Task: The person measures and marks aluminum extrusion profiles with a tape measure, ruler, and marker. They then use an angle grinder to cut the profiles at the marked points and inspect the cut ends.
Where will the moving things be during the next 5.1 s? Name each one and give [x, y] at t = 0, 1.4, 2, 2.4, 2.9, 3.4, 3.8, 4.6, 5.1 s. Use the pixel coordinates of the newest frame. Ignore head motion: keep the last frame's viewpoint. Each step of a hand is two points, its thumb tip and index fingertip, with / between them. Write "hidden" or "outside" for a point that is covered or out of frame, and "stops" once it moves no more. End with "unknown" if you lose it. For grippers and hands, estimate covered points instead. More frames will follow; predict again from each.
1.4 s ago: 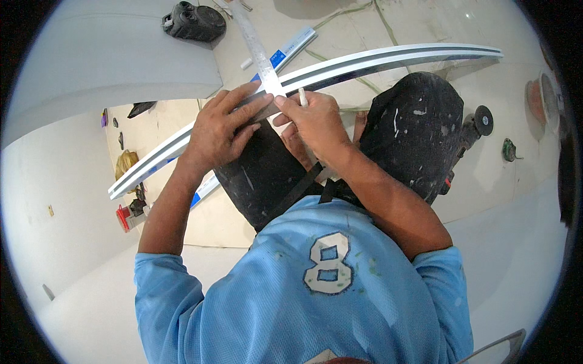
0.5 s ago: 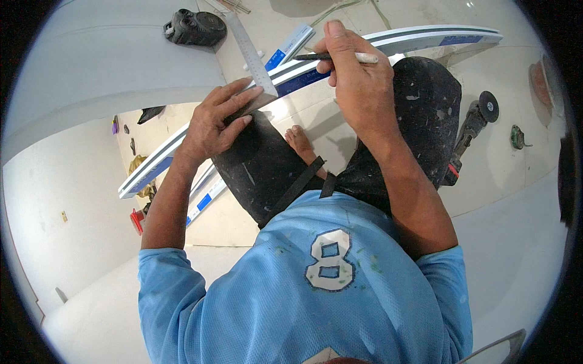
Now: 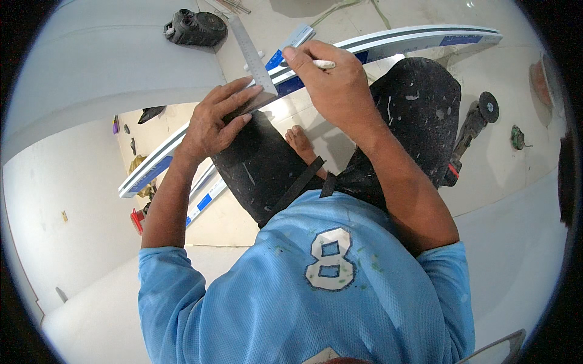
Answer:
long white aluminum profile with blue film: [287, 77] [298, 72] [283, 96] [280, 100] [280, 100] [276, 85] [292, 77] [294, 81] [295, 80]
steel try square with brown handle: [261, 75] [261, 71] [416, 19] [358, 43] [310, 42] [294, 71] [274, 96] [270, 85] [272, 87]
black marker pen with white end: [310, 64] [286, 91] [473, 66] [418, 63] [362, 50] [336, 87] [310, 109] [304, 106] [303, 109]
left hand: [246, 117]/[259, 88] [249, 123]/[256, 87] [257, 130]/[257, 109] [257, 131]/[258, 113] [251, 122]/[248, 98] [256, 109]/[255, 94] [261, 112]/[249, 76] [249, 131]/[270, 97] [247, 130]/[269, 95]
right hand: [288, 54]/[294, 67] [271, 91]/[278, 106] [435, 19]/[422, 26] [373, 38]/[364, 54] [320, 41]/[312, 57] [307, 82]/[301, 93] [286, 108]/[284, 120] [280, 103]/[279, 115] [277, 108]/[275, 116]

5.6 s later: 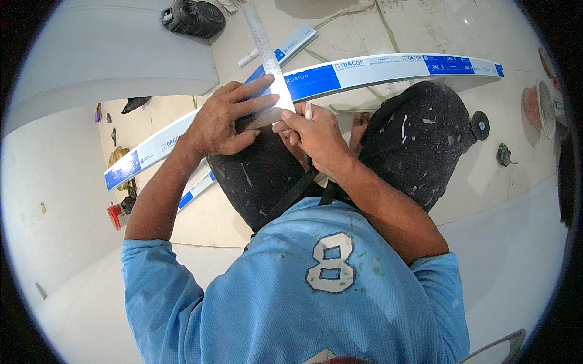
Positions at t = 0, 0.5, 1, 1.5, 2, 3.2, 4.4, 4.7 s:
steel try square with brown handle: [279, 88] [280, 89] [281, 90] [282, 89] [282, 89] [279, 87] [486, 206] [475, 207]
black marker pen with white end: [309, 115] [319, 114] [335, 94] [310, 89] [309, 91] [305, 109] [463, 211] [449, 210]
left hand: [248, 132]/[276, 97] [248, 132]/[275, 94] [248, 132]/[275, 95] [249, 131]/[275, 94] [249, 132]/[275, 94] [249, 137]/[275, 91] [251, 118]/[255, 81] [247, 121]/[251, 89]
right hand: [283, 112]/[279, 118] [301, 104]/[293, 115] [329, 88]/[325, 84] [302, 93]/[304, 83] [299, 96]/[302, 86] [288, 108]/[290, 112] [477, 203]/[474, 198] [462, 201]/[461, 197]

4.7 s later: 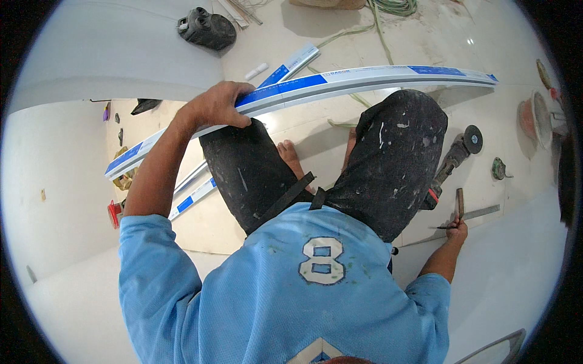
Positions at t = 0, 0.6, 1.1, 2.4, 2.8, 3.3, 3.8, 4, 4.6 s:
long white aluminum profile with blue film: [293, 90] [295, 82] [290, 82] [280, 81] [295, 88] [300, 81] [284, 92] [283, 92] [301, 95]
cordless angle grinder with red battery: [454, 160] [454, 160] [457, 163] [355, 114] [345, 137] [354, 141] [353, 135] stops
left hand: [245, 124]/[252, 96] [245, 98]/[251, 81] [253, 95]/[254, 85] [251, 108]/[245, 80] [285, 116]/[269, 86] [267, 109]/[263, 86] [247, 121]/[246, 96] [246, 122]/[244, 96] [273, 119]/[270, 98]
right hand: [460, 218]/[459, 214] [455, 216]/[459, 225] [460, 170]/[453, 171] [372, 175]/[387, 146] [357, 185]/[378, 164] [353, 182]/[376, 163] [346, 185]/[366, 157] [346, 186]/[365, 157] [359, 191]/[382, 166]

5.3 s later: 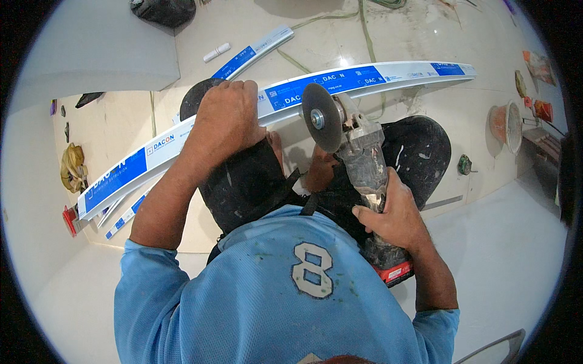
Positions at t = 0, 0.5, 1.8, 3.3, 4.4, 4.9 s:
long white aluminum profile with blue film: [285, 96] [285, 98] [285, 100] [285, 106] [286, 111] [286, 114]
left hand: [251, 126]/[245, 99] [251, 127]/[246, 101] [255, 127]/[246, 103] [258, 125]/[249, 108] [256, 134]/[251, 110] [258, 136]/[252, 113]

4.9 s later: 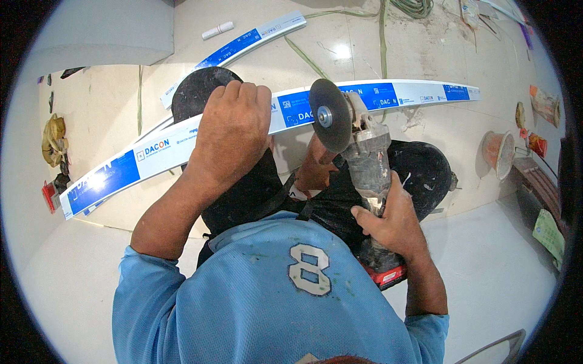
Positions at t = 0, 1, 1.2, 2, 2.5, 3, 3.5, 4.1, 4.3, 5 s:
long white aluminum profile with blue film: [293, 109] [294, 112] [295, 113] [296, 116] [295, 117] [295, 117] [296, 115] [301, 102] stops
cordless angle grinder with red battery: [370, 173] [369, 170] [370, 171] [371, 169] [372, 166] [371, 170] [375, 156] [382, 186] [378, 188] [374, 186]
left hand: [260, 128]/[259, 104] [259, 112]/[259, 109] unknown
right hand: [356, 209]/[377, 183] [354, 206]/[377, 183] [354, 206]/[377, 184] [356, 206]/[378, 183] [357, 205]/[380, 178] [358, 207]/[379, 182] [360, 196]/[378, 171] [362, 227]/[383, 198] [359, 226]/[381, 200] [358, 222]/[378, 197]

